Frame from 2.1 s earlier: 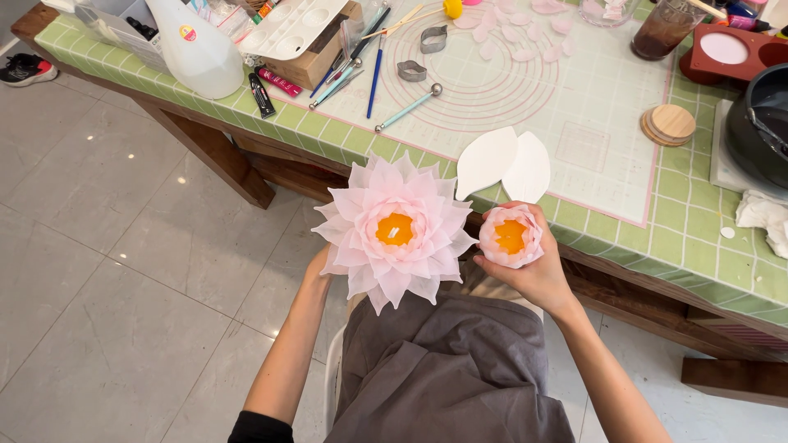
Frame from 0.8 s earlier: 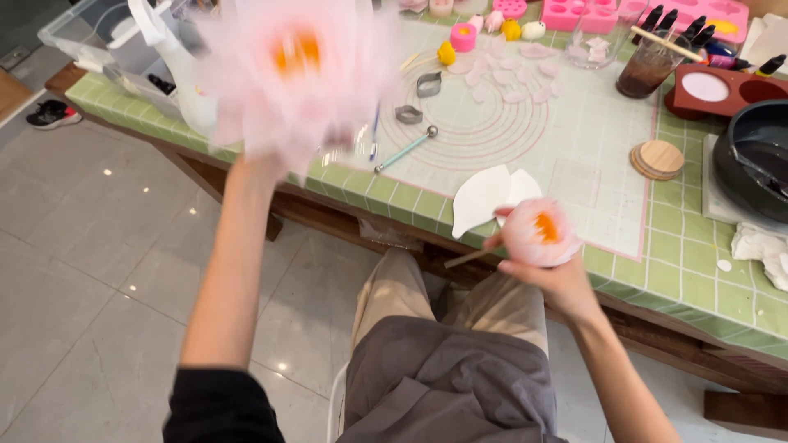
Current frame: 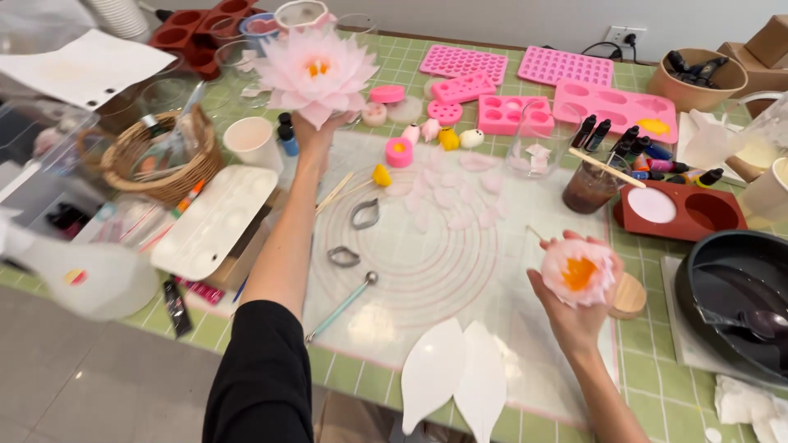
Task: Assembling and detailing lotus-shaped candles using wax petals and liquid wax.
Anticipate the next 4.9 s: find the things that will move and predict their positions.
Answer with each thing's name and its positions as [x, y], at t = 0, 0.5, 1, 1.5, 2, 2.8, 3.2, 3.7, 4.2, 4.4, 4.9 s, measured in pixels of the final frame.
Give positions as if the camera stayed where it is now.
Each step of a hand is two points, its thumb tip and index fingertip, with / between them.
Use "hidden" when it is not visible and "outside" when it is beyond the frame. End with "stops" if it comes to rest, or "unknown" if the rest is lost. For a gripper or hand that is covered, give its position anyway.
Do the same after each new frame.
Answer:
large pink lotus candle: [316, 74] [304, 72] [297, 74] stops
small pink lotus bud on a stick: [579, 273] [596, 283] [600, 279] [593, 284] [594, 287] [595, 281] [611, 277] [626, 275] [689, 264] [693, 268] [697, 268]
clear glass cup: [536, 143] [536, 143] [536, 143] [536, 143] [530, 143] [545, 107] [520, 138] [473, 135] [525, 275] [535, 281] [527, 289]
left hand: [353, 113]/[331, 91] [341, 110]/[319, 90] [385, 137]/[384, 130] [423, 149]/[420, 146] [561, 124]/[554, 124] [527, 115]/[532, 113] [488, 127]/[493, 134] [441, 153]/[454, 150] [516, 312]/[520, 304] [520, 320]/[531, 314] [518, 299]/[520, 308]
right hand: [529, 276]/[591, 239] [539, 285]/[606, 251] [542, 279]/[620, 245] [534, 284]/[609, 252] [536, 288]/[612, 258] [540, 282]/[614, 251] [554, 279]/[627, 251] [568, 275]/[629, 252] [649, 278]/[661, 248] [654, 280]/[671, 249] [656, 279]/[673, 248]

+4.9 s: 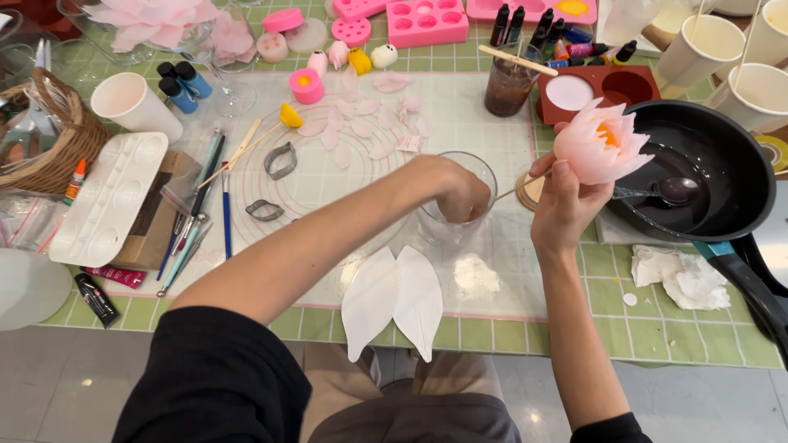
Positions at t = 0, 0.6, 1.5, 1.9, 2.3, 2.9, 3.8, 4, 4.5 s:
small pink lotus bud on a stick: [601, 143] [601, 141] [605, 137] [605, 141] [598, 142] [603, 140] [600, 143] [601, 143] [583, 146]
clear glass cup: [454, 199] [454, 199] [454, 199] [454, 199] [454, 199] [454, 199] [452, 197] [447, 165] [430, 24]
left hand: [449, 213]/[455, 221] [438, 215]/[436, 218] [456, 199]/[470, 202] [365, 78]/[368, 66] [399, 112]/[391, 101] [406, 147]/[410, 144] [429, 166]/[433, 148] [402, 120]/[416, 111] outside
right hand: [563, 163]/[581, 128] [561, 161]/[580, 127] [566, 156]/[580, 124] [566, 158]/[580, 126] [560, 160]/[574, 130] [563, 160]/[573, 133] [559, 161]/[578, 128] [558, 160]/[585, 125] [538, 162]/[578, 119]

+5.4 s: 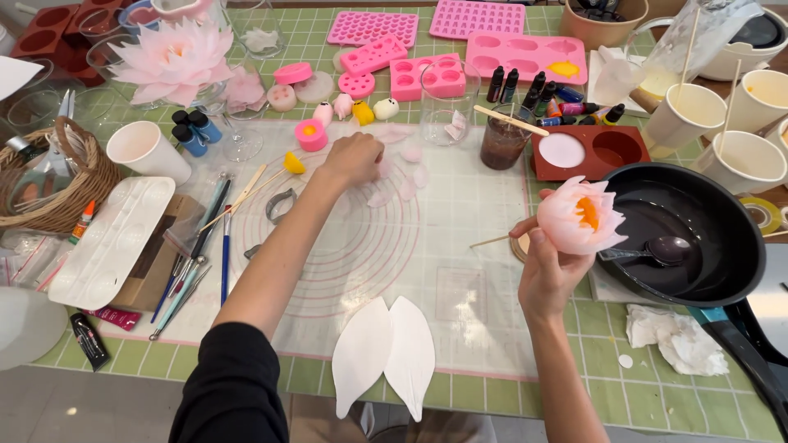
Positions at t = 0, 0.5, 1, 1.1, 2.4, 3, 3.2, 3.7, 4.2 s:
small pink lotus bud on a stick: [581, 217] [540, 246] outside outside outside outside [488, 436] [486, 429] [472, 391]
thin pink wax petal: hidden hidden [452, 380] outside outside [455, 409] [450, 403] [457, 376] [443, 352]
left hand: [371, 175]/[372, 164] [362, 161]/[362, 160] [439, 373]/[454, 345] outside/[467, 414] outside [446, 407]/[457, 389] [438, 393]/[451, 378] [408, 349]/[433, 337] [417, 337]/[436, 324]
right hand: [537, 230]/[577, 193] [488, 270]/[564, 205] outside/[526, 433] outside outside outside/[446, 409] outside/[447, 403] outside/[446, 403] outside/[437, 371]

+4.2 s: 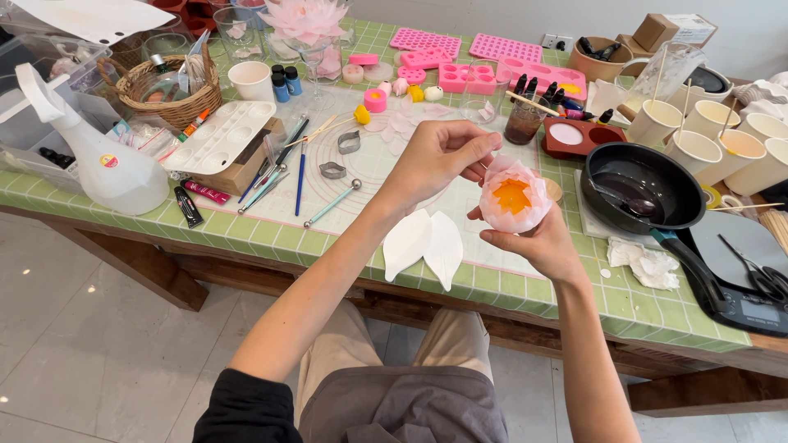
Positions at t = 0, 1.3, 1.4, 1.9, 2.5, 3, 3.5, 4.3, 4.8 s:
small pink lotus bud on a stick: [513, 198] [481, 144] [520, 117] [566, 143] [581, 155] [588, 163] [579, 171] [582, 166] [494, 116]
left hand: [492, 138]/[498, 147] [343, 130]/[344, 140] [340, 143]/[341, 150] [371, 132]/[367, 135] [400, 146]/[399, 147] [417, 127]/[417, 116] [435, 135]/[433, 121] [438, 120]/[436, 116] [440, 150]/[441, 130]
right hand: [484, 238]/[490, 190] [459, 179]/[464, 127] [488, 151]/[494, 105] [534, 160]/[543, 125] [548, 168]/[565, 129] [554, 176]/[574, 136] [547, 187]/[570, 143] [548, 181]/[573, 139] [469, 130]/[476, 99]

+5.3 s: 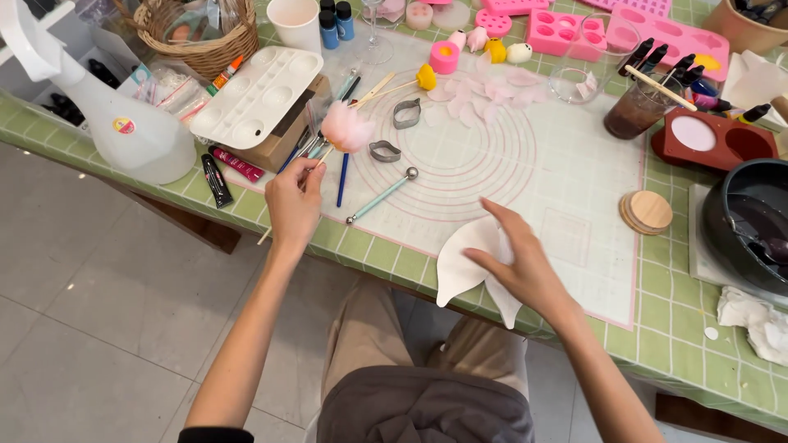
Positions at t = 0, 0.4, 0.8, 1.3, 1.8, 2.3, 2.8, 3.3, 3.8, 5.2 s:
small pink lotus bud on a stick: [346, 127] [362, 115] stops
white leaf-shaped mold: [465, 258] [465, 258] [465, 258] [465, 258] [470, 287] [567, 295] [588, 309] stops
white leaf-shaped mold: [505, 285] [505, 285] [505, 285] [505, 285] [505, 285] [505, 285] [502, 282] [496, 269] stops
black saucepan: [751, 228] [751, 228] [751, 228] [751, 228] outside outside outside outside outside [560, 118]
metal spoon: [757, 252] [757, 252] [757, 252] [757, 252] [757, 252] [757, 252] [757, 252] outside outside [500, 154]
left hand: [322, 166]/[321, 168] [340, 147]/[336, 150] [342, 155]/[339, 155] [483, 265]/[477, 209] [514, 299]/[513, 222] [599, 277]/[593, 254] [540, 271]/[533, 225] [507, 210]/[508, 204] [644, 185]/[646, 161] [463, 138]/[450, 136]
right hand: [469, 255]/[485, 200] [494, 271]/[509, 229] [510, 279]/[534, 233] outside outside outside outside outside outside [592, 223]/[572, 228]

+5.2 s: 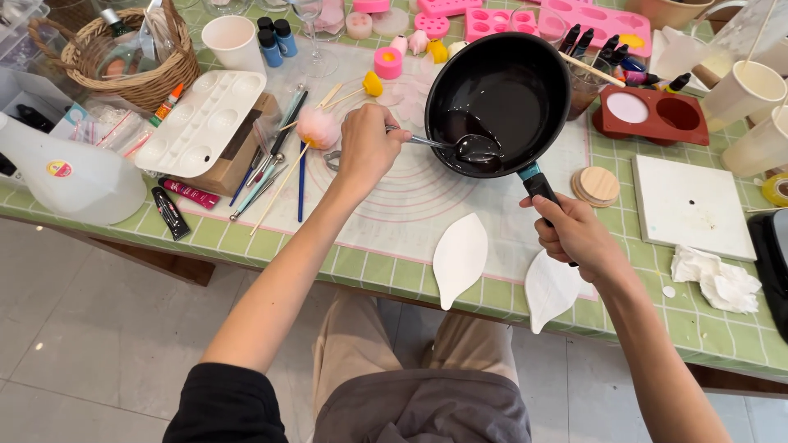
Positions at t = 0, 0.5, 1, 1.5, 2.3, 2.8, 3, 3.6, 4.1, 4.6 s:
black saucepan: [497, 105] [485, 101] [477, 101] [483, 103] [520, 101] [541, 103] [547, 103] [558, 98] [553, 89] [611, 113]
metal spoon: [449, 146] [436, 118] [422, 113] [424, 121] [435, 124] [449, 122] [458, 121] [433, 112] [443, 151] [418, 154]
left hand: [408, 135]/[395, 134] [399, 116]/[385, 120] [379, 117]/[367, 123] [382, 122]/[370, 127] [394, 125]/[383, 131] [412, 122]/[399, 127] [423, 120]/[409, 126] [391, 119]/[383, 130] [412, 147]/[400, 157] [361, 153]/[362, 163]
right hand: [537, 201]/[521, 209] [526, 196]/[512, 205] [518, 194]/[505, 203] [526, 194]/[514, 204] [560, 196]/[547, 204] [579, 199]/[564, 206] [585, 200]/[570, 207] [590, 197]/[573, 204] [581, 193]/[567, 198] [647, 214]/[617, 218]

